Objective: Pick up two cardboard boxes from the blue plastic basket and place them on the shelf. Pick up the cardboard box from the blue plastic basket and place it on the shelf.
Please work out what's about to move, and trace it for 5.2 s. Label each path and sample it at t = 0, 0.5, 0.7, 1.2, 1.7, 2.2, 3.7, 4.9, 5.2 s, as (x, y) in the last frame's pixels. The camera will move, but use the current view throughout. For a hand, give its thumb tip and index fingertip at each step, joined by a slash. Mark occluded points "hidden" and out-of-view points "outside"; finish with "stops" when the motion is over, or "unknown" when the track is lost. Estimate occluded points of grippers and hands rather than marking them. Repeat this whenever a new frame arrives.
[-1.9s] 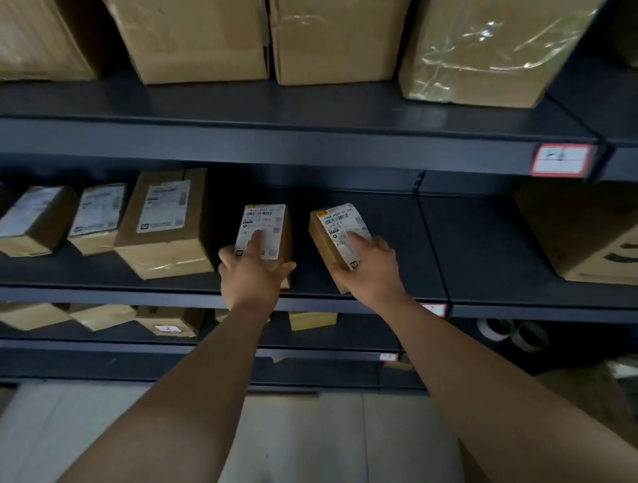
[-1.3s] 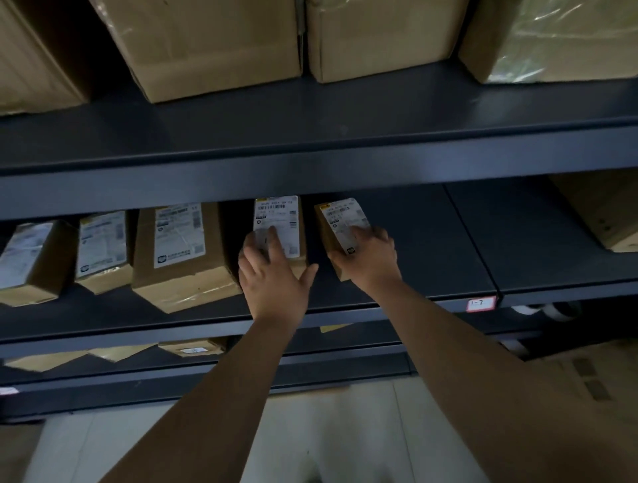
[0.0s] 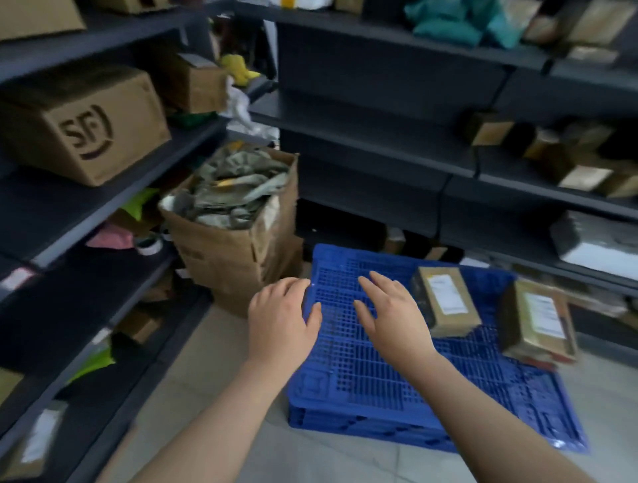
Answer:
cardboard box marked 1-8: (446, 300) (446, 300) (446, 300) (446, 294) (431, 285) (319, 285) (36, 334) (20, 333) (20, 333)
left hand: (318, 304)/(307, 284) (441, 294)/(430, 275) (449, 290)/(438, 274) (447, 306)/(427, 284) (433, 308)/(410, 281) (334, 317)/(299, 290) (36, 354)/(22, 350) (130, 340)/(114, 324) (270, 327)/(259, 305)
right hand: (356, 297)/(362, 270) (484, 303)/(487, 289) (493, 299)/(495, 288) (465, 307)/(465, 290) (449, 299)/(448, 277) (348, 295)/(337, 270) (54, 329)/(43, 321) (174, 322)/(168, 304) (305, 310)/(302, 289)

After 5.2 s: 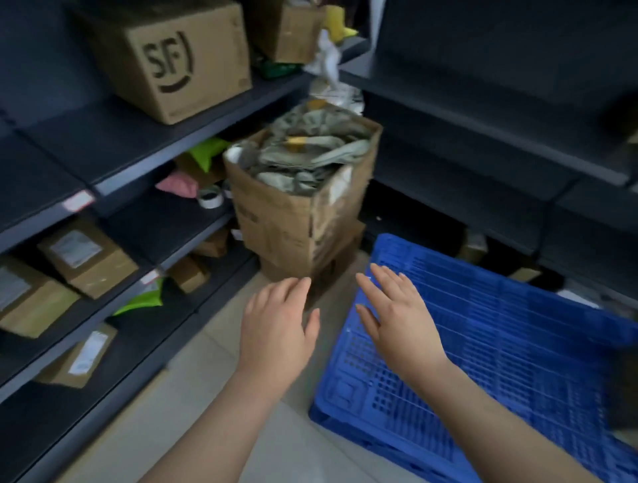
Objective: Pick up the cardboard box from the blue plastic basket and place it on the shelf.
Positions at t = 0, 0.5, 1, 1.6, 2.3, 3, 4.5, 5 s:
cardboard box with orange end: outside outside outside outside (629, 306) (77, 257) outside outside
left hand: (313, 318)/(305, 287) outside/(624, 348) outside outside outside outside outside outside
right hand: (360, 308)/(363, 280) outside outside outside outside (66, 274)/(68, 177) outside outside

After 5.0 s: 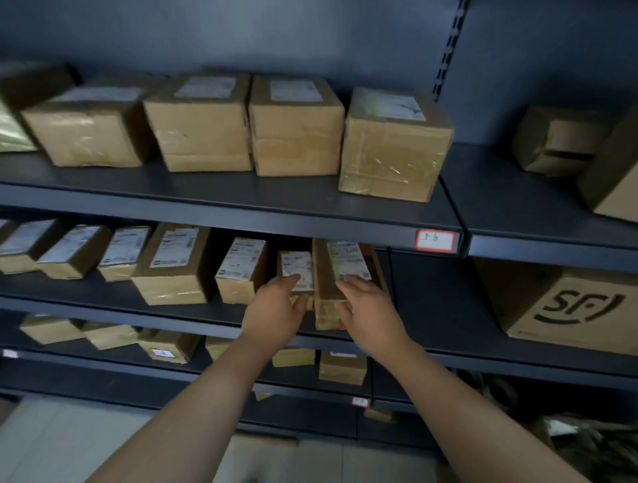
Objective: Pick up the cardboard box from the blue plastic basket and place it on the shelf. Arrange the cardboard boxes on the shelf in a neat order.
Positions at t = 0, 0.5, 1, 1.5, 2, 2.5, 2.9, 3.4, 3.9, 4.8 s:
cardboard box with orange end: (348, 279) (340, 289) stops
cardboard box with shiny taped end: (25, 105) (25, 105) (25, 105) (22, 109) (6, 106) outside outside stops
low cardboard box with crosswise label: (92, 121) (92, 121) (92, 121) (92, 121) (92, 121) (92, 121) (92, 121) (87, 113) (113, 122) (46, 112)
medium plain cardboard box with label: (202, 119) (202, 119) (202, 119) (202, 119) (202, 119) (202, 119) (202, 119) (202, 119) (190, 123) (127, 117)
left hand: (306, 294)/(298, 272) (42, 234)/(43, 210) outside outside outside outside outside outside (71, 131)/(85, 95) (7, 127)/(23, 91)
right hand: (338, 302)/(337, 280) (86, 233)/(82, 189) outside outside outside outside outside (113, 117)/(125, 62) (152, 132)/(162, 87) (65, 122)/(76, 76)

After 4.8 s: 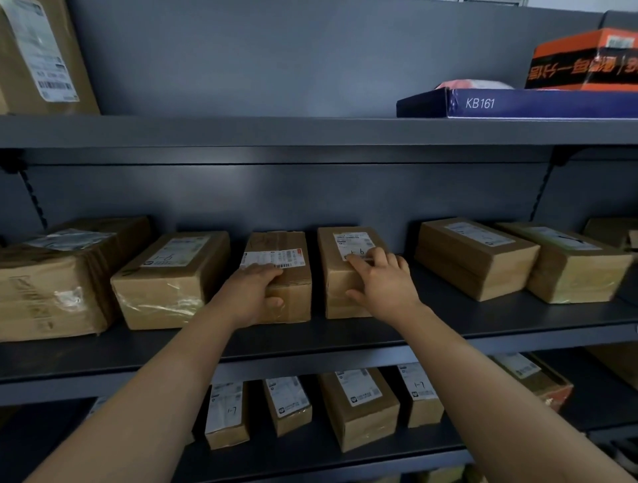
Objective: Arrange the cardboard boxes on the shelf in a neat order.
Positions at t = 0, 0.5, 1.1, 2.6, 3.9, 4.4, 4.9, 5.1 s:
low cardboard box with crosswise label: (276, 275) (273, 305) stops
medium brown cardboard box with label: (477, 257) (477, 257) (475, 256) (423, 264) hidden hidden hidden hidden
cardboard box wrapped in glossy tape: (570, 261) (570, 261) (572, 259) (503, 260) hidden hidden hidden hidden
small labeled cardboard box: (98, 431) (98, 431) (98, 431) (98, 431) (98, 431) (99, 421) (97, 412) (97, 410)
small labeled cardboard box: (165, 417) (165, 417) (165, 417) (165, 417) (165, 417) (160, 410) (145, 408) (140, 410)
left hand: (283, 298)/(281, 263) (394, 241)/(374, 214) (525, 260)/(505, 229) (439, 275)/(441, 247) (129, 474)/(128, 442) (98, 445)/(104, 417) (89, 438)/(97, 408) (91, 441)/(97, 405)
right hand: (346, 286)/(348, 249) (456, 269)/(459, 230) (579, 275)/(565, 241) (510, 272)/(507, 235) (205, 458)/(199, 428) (154, 432)/(152, 410) (128, 434)/(133, 409) (135, 436)/(141, 404)

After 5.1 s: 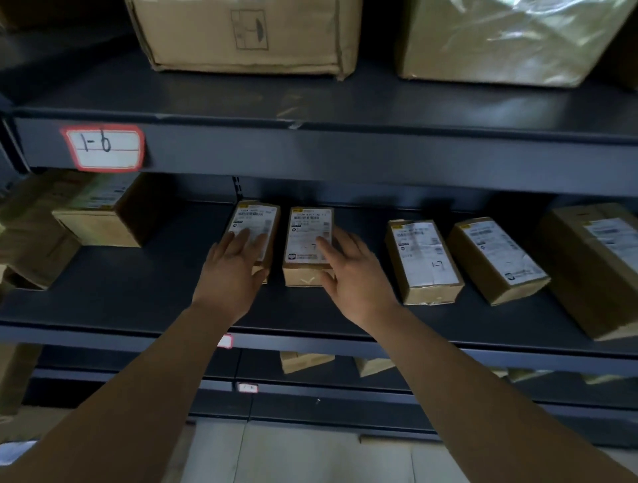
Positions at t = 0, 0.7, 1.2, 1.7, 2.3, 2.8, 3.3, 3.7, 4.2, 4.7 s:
small tall cardboard box marked 1-7: outside outside outside outside outside (625, 264) (607, 263) stops
small labeled cardboard box: (250, 237) (238, 241) stops
small labeled cardboard box: (423, 261) (417, 258) (374, 249) (367, 252) stops
small labeled cardboard box: (497, 260) (486, 258) (437, 253) (440, 260) stops
wide cardboard box with white label: (595, 264) (595, 264) (595, 264) (595, 264) (604, 262) (525, 254) (530, 252) (523, 256) stops
left hand: (263, 269)/(260, 230) (432, 280)/(437, 250) (381, 271)/(391, 243) (487, 272)/(474, 236) outside (577, 293)/(585, 248) (628, 287)/(605, 227) outside outside outside
right hand: (320, 273)/(320, 238) (499, 290)/(481, 255) (435, 283)/(426, 252) (555, 276)/(547, 240) outside outside/(632, 247) outside outside outside outside

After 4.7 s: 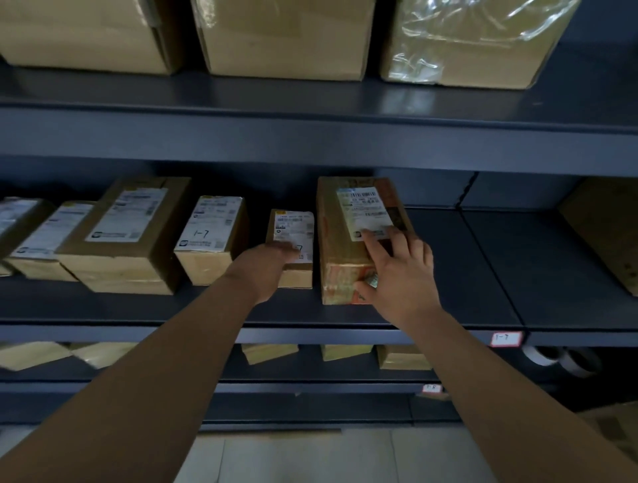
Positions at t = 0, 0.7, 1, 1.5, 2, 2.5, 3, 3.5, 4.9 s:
oblong taped cardboard box: (13, 348) (13, 348) (13, 348) (13, 348) (12, 332) (4, 333) outside (8, 346) (8, 346)
oblong cardboard box with label: (92, 350) (92, 350) (92, 350) (92, 350) (105, 323) (95, 315) (86, 321) (96, 307) (96, 307)
long cardboard box with end sticker: (174, 354) (174, 354) (174, 354) (174, 354) (174, 354) (174, 354) (174, 354) (174, 351) (131, 364)
cardboard box with yellowish taped end: (261, 348) (261, 348) (261, 348) (261, 348) (261, 348) (261, 348) (261, 348) (252, 338) (213, 332)
left hand: (275, 264)/(301, 241) (179, 362)/(186, 335) (46, 420)/(57, 394) outside/(8, 364) (35, 354)/(22, 325) (17, 351)/(9, 324) (17, 348)/(4, 323) (178, 357)/(174, 327) (170, 354)/(162, 327)
right hand: (356, 278)/(368, 226) (249, 341)/(254, 304) (102, 396)/(111, 360) (74, 388)/(80, 359) (82, 346)/(85, 320) (56, 340)/(60, 316) (52, 348)/(47, 320) (219, 351)/(225, 315) (223, 351)/(229, 321)

